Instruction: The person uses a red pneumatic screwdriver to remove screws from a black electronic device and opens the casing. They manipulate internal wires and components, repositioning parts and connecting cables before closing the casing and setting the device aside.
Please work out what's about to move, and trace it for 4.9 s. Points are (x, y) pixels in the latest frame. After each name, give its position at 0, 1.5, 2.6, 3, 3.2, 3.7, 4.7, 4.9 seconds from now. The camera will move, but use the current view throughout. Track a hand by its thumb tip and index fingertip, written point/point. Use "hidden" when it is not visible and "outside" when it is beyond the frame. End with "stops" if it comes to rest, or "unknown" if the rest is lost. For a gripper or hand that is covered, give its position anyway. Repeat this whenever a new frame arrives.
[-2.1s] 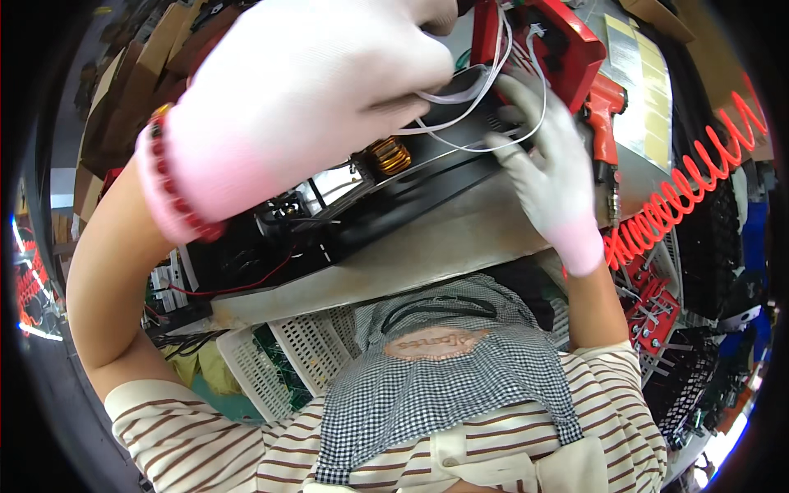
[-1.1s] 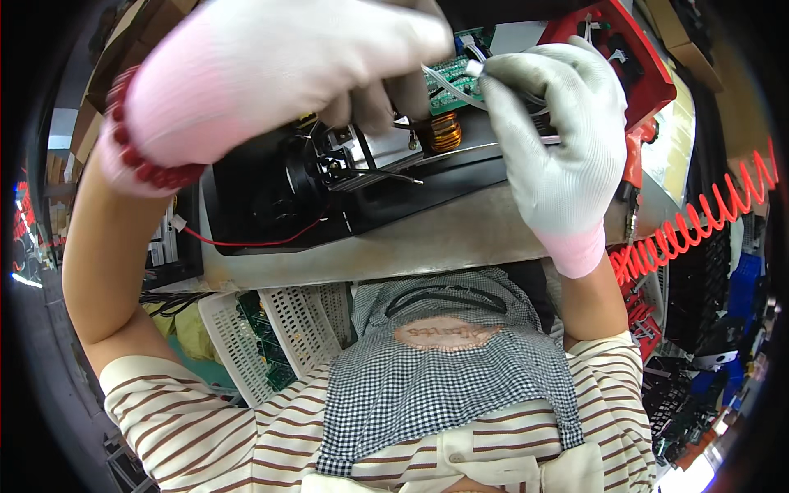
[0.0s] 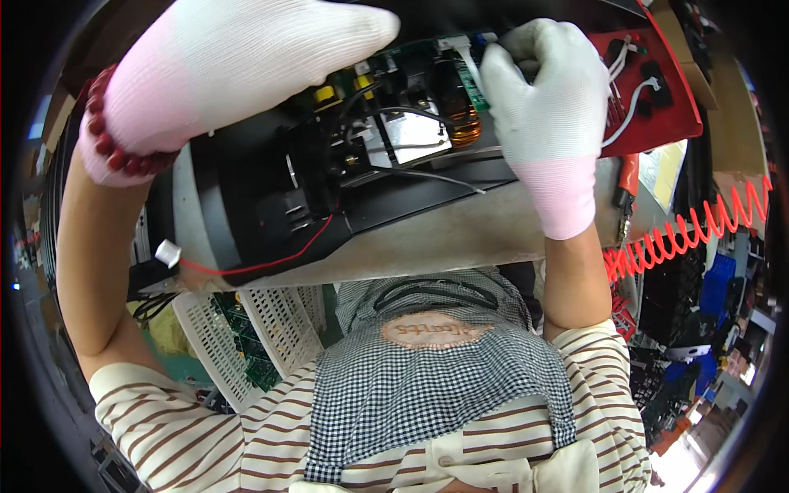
black and red device chassis: (419, 129) (469, 177) (405, 165) (393, 160) (381, 136) (368, 128) (354, 135) (354, 138)
white cable with connector: (491, 43) (570, 75) stops
red and black wire with white connector: (259, 265) (420, 199) (388, 179) (399, 177) (397, 173) (398, 189) (397, 184) (391, 181)
left hand: (411, 43)/(400, 27) (278, 139)/(326, 42) (364, 112)/(363, 84) (337, 15)/outside (357, 41)/outside (357, 32)/outside (349, 39)/(355, 4) (352, 41)/(358, 7)
right hand: (497, 50)/(512, 52) (502, 178)/(473, 167) (415, 100)/(412, 77) (425, 86)/(431, 71) (401, 76)/(414, 63) (397, 88)/(411, 83) (393, 77)/(422, 82) (404, 73)/(446, 77)

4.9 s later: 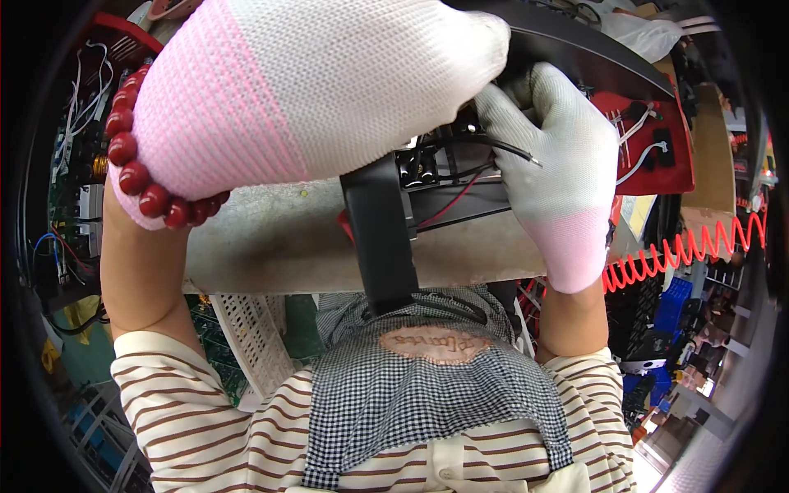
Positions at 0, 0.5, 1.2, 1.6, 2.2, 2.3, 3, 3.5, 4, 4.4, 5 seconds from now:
black and red device chassis: (475, 154) (518, 168) (534, 164) (591, 178) (518, 235) (512, 241) (474, 176) (460, 166) (470, 181) (461, 177) (478, 170)
red and black wire with white connector: (459, 197) (281, 171) stops
left hand: (532, 70)/(506, 28) outside (248, 89)/(287, 42) (314, 119)/(306, 12) (302, 371)/(252, 322) (307, 378)/(278, 353) (282, 310)/(231, 236) (563, 108)/(528, 45) (524, 108)/(524, 92) (537, 103)/(525, 54) (515, 61)/(508, 48)
right hand: (483, 94)/(515, 107) (637, 182)/(653, 156) (625, 129)/(646, 109) (693, 155)/(673, 110) (630, 267)/(632, 232) (621, 275)/(616, 246) (590, 203)/(575, 172) (582, 113)/(570, 73) (570, 112)/(579, 104) (568, 118)/(562, 82) (576, 110)/(571, 75)

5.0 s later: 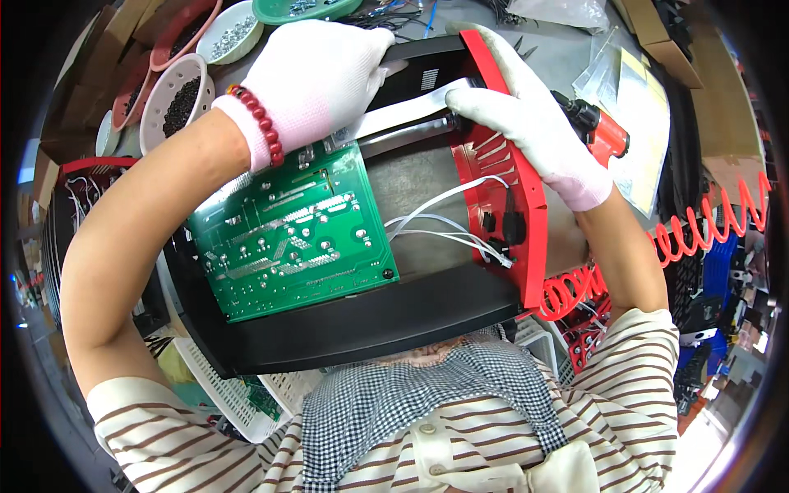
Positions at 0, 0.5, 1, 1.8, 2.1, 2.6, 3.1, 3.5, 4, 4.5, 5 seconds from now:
black and red device chassis: (357, 210) (351, 197) (353, 209) (311, 177) (288, 139) (330, 190) (330, 126) (332, 118) (317, 120) (350, 147) (350, 147)
black power cord with plug: hidden hidden hidden hidden hidden outside outside outside outside hidden (144, 394)
left hand: (376, 68)/(369, 57) (390, 63)/(366, 46) (269, 368)/(209, 313) (146, 267)/(108, 216) (122, 226)/(107, 163) (135, 264)/(143, 207) (106, 187)/(132, 129) (100, 183)/(128, 127) (99, 185)/(126, 133) unknown
right hand: (451, 97)/(455, 48) (523, 38)/(458, 27) (610, 266)/(555, 185) (568, 240)/(570, 94) (491, 145)/(512, 89) (513, 183)/(541, 110) (510, 158)/(526, 63) outside unknown

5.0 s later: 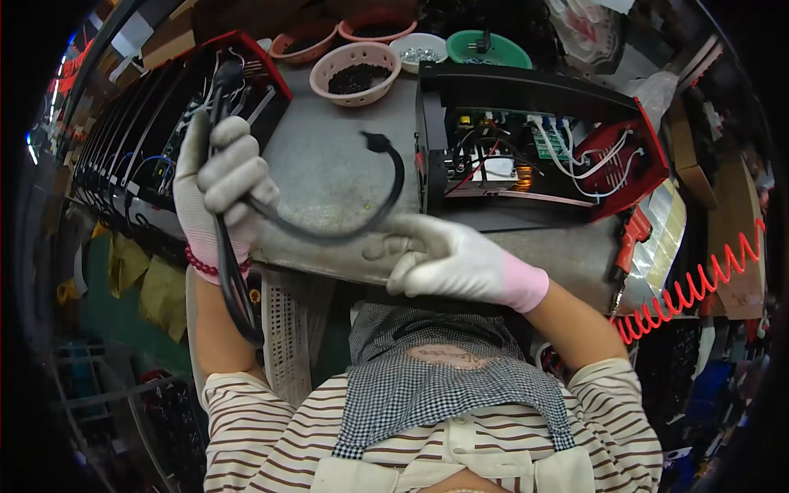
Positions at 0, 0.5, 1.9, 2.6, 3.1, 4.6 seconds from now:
black power cord with plug: (234, 222) (292, 246) (397, 244) (391, 252) (392, 255) (369, 244)
left hand: (201, 118)/(212, 146) (277, 188)/(273, 182) (410, 276)/(408, 259) (409, 303)/(419, 286) (431, 306)/(431, 280) (505, 217)/(508, 202)
right hand: (399, 289)/(375, 242) (360, 246)/(349, 262) (598, 157)/(555, 143) (559, 176)/(535, 167) (531, 180)/(495, 191) (515, 256)/(474, 253)

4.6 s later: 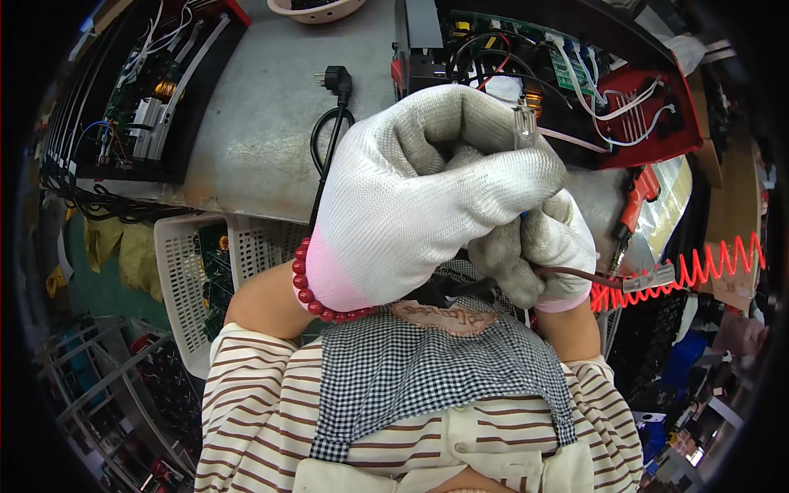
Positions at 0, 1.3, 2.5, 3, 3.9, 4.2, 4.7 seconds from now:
black power cord with plug: (318, 203) (318, 203) (348, 195) (321, 143) (276, 99) (281, 97) (227, 97)
left hand: (540, 169)/(541, 144) (541, 182)/(520, 134) (487, 232)/(490, 188) (438, 176)/(452, 199) outside (380, 5)/outside (372, 14)/outside
right hand: (539, 222)/(476, 207) (529, 224)/(474, 222) (670, 80)/(665, 71) (604, 185)/(615, 123) outside outside (500, 23)/(505, 7)

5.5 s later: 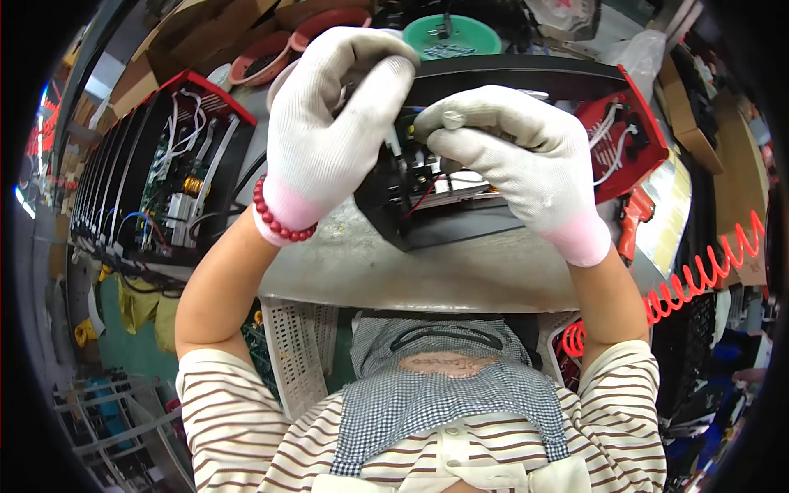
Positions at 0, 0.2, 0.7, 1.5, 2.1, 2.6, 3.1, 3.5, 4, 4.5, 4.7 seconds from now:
black and red device chassis: (499, 148) (499, 148) (499, 148) (460, 171) (470, 166) (498, 152) (484, 157) (455, 173) (425, 162) (424, 164) (468, 150)
black power cord with plug: (247, 179) (208, 222) (238, 223) (373, 105) (232, 227) (273, 199) (239, 227) (269, 211) (274, 194) (269, 198) (264, 196)
left hand: (386, 65)/(410, 55) (348, 152)/(360, 148) (406, 181)/(423, 160) (239, 130)/(312, 71) (256, 140)/(349, 79) (290, 128)/(368, 91) (404, 133)/(401, 101) (314, 102)/(367, 81) (299, 110)/(360, 77) (291, 119)/(361, 83) (319, 128)/(343, 81)
right hand: (442, 142)/(428, 122) (422, 160)/(408, 134) (450, 187)/(437, 165) (441, 200)/(436, 184) (421, 201)/(416, 187) (529, 95)/(503, 102) (429, 152)/(416, 134) (447, 178)/(439, 167) (448, 178)/(431, 164) (444, 184)/(428, 170) (430, 201)/(422, 175)

